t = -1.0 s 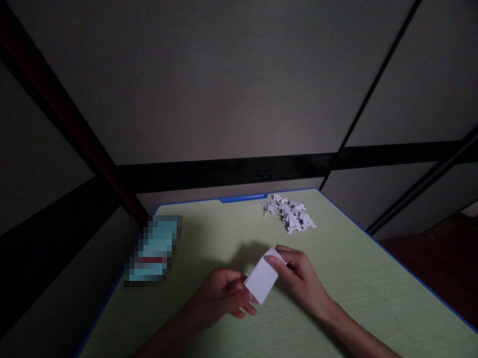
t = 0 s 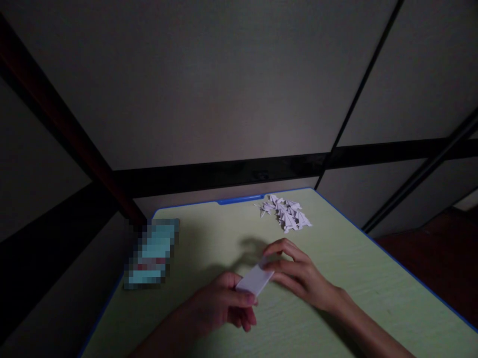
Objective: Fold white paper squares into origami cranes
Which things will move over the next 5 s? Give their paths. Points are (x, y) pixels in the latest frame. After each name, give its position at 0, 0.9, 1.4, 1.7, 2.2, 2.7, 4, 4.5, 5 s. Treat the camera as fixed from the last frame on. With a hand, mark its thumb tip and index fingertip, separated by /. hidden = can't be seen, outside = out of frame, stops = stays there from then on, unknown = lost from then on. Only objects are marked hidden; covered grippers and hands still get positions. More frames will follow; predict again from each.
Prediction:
white origami paper sheet: (255, 280) (241, 287) (271, 271) (261, 279) (241, 259) (252, 269) (258, 277) (256, 266) (260, 276)
left hand: (254, 296)/(253, 298) (235, 270)/(240, 284) (235, 271)/(239, 286) (247, 267)/(250, 274) (231, 256)/(229, 270) (246, 279)/(247, 253) (257, 292)/(265, 282) (241, 266)/(244, 268) (241, 270)/(240, 261)
right hand: (271, 280)/(261, 273) (276, 257)/(278, 268) (275, 259)/(278, 271) (265, 264)/(266, 277) (280, 256)/(285, 263) (258, 269)/(263, 281) (258, 275)/(263, 280) (264, 262)/(269, 274) (261, 276)/(257, 273)

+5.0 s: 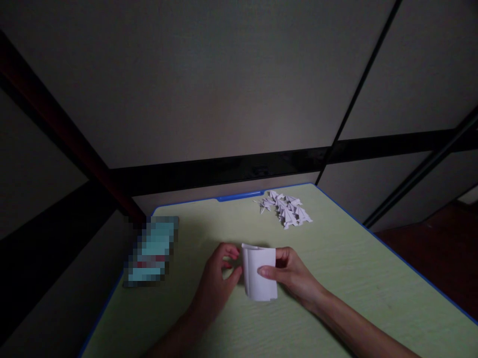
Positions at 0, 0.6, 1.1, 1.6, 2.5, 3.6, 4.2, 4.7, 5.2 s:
white origami paper sheet: (259, 272) (250, 271) (267, 287) (252, 263) (257, 255) (257, 265) (253, 274) (250, 269) (252, 265)
left hand: (240, 267)/(239, 258) (248, 271)/(236, 255) (241, 266)/(251, 266) (239, 259)/(240, 254) (241, 261)/(240, 270) (244, 263)/(244, 255) (252, 273)/(251, 271) (248, 268)/(247, 277) (250, 266)/(251, 269)
right hand: (260, 273)/(257, 270) (256, 269)/(260, 269) (261, 271)/(261, 281) (259, 296)/(250, 267) (263, 253)/(266, 268) (260, 260)/(269, 275) (252, 268)/(263, 279) (251, 265)/(263, 264) (253, 264)/(267, 252)

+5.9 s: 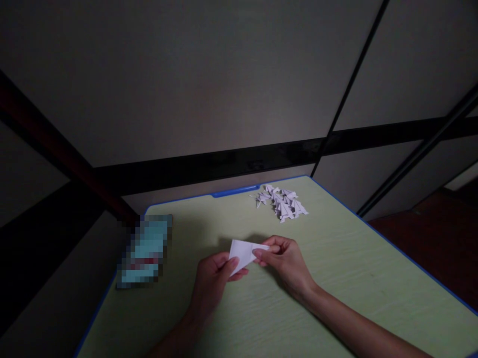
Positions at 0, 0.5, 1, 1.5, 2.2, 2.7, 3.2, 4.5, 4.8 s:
white origami paper sheet: (243, 256) (238, 264) (238, 270) (239, 280) (237, 276) (241, 268) (247, 271) (237, 257) (234, 252)
left hand: (243, 258)/(245, 259) (246, 261)/(250, 262) (249, 264)/(248, 267) (252, 269)/(251, 273) (246, 267)/(248, 268) (244, 264)/(245, 249) (247, 264)/(244, 274) (237, 255)/(238, 262) (235, 250)/(234, 260)
right hand: (253, 253)/(260, 250) (253, 262)/(252, 254) (250, 259)/(258, 265) (257, 267)/(251, 256) (254, 265)/(251, 256) (260, 252)/(260, 262) (247, 255)/(255, 274) (246, 277)/(249, 279) (244, 264)/(255, 281)

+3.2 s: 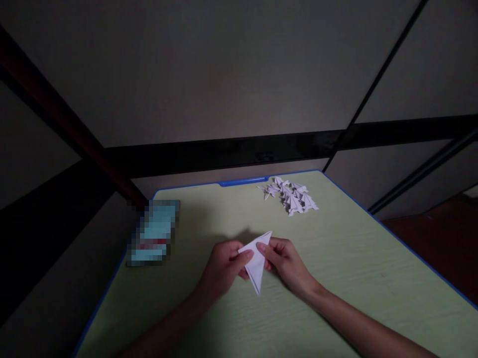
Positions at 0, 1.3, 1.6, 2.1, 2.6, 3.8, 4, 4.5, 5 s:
white origami paper sheet: (255, 261) (245, 246) (243, 240) (261, 272) (249, 270) (248, 301) (253, 308) (251, 303) (255, 284)
left hand: (256, 254)/(252, 263) (246, 244)/(246, 251) (244, 238)/(242, 248) (268, 333)/(282, 280) (249, 260)/(260, 265) (257, 266)/(252, 285) (257, 269)/(249, 289) (255, 268)/(253, 285) (257, 265)/(251, 277)
right hand: (256, 244)/(262, 264) (254, 266)/(256, 268) (253, 253)/(263, 271) (274, 236)/(279, 247) (266, 249)/(274, 257) (260, 268)/(261, 280) (264, 271)/(268, 286) (263, 270)/(268, 283) (265, 255)/(270, 266)

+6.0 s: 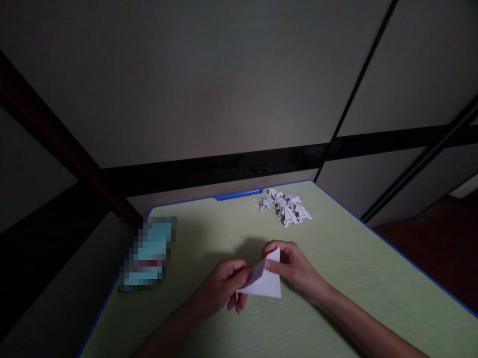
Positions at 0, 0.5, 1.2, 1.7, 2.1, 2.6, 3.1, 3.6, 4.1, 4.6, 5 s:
white origami paper sheet: (264, 277) (265, 276) (257, 270) (259, 279) (253, 280) (252, 284) (249, 287) (258, 272) (255, 273) (249, 274) (251, 271)
left hand: (253, 270)/(248, 286) (264, 303)/(271, 277) (250, 273)/(252, 284) (252, 275)/(252, 287) (249, 273)/(247, 280) (250, 275)/(242, 277) (250, 277)/(243, 272) (255, 274)/(259, 280) (251, 272)/(242, 294) (254, 269)/(257, 290) (257, 273)/(260, 285)
right hand: (262, 265)/(265, 260) (258, 263)/(259, 272) (253, 271)/(264, 281) (253, 270)/(264, 281) (251, 274)/(259, 289) (251, 275)/(251, 279) (247, 278)/(250, 285) (262, 253)/(262, 266) (262, 260)/(261, 271) (257, 261)/(256, 280) (259, 256)/(259, 270)

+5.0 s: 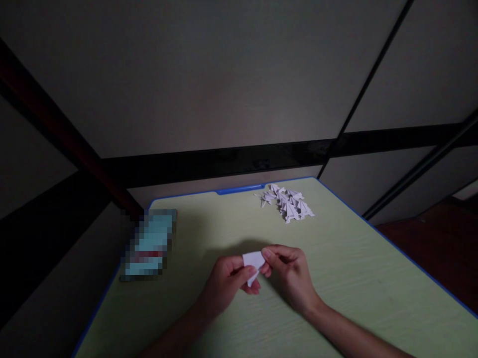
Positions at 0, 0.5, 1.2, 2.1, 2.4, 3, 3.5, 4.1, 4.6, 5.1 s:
white origami paper sheet: (252, 265) (254, 255) (253, 271) (240, 265) (249, 287) (247, 298) (247, 300) (252, 294) (252, 297) (251, 301)
left hand: (259, 267)/(261, 279) (250, 256)/(241, 282) (241, 262)/(247, 254) (247, 255)/(243, 268) (257, 276)/(241, 284) (250, 275)/(249, 291) (248, 275)/(247, 294) (249, 275)/(253, 294) (254, 271)/(254, 288) (251, 270)/(251, 289)
right hand: (261, 250)/(260, 265) (266, 245)/(263, 254) (261, 250)/(264, 268) (249, 284)/(258, 289) (252, 269)/(256, 269) (253, 277)/(254, 287) (256, 280)/(261, 297) (260, 276)/(264, 288) (260, 279)/(265, 292) (259, 279)/(263, 292)

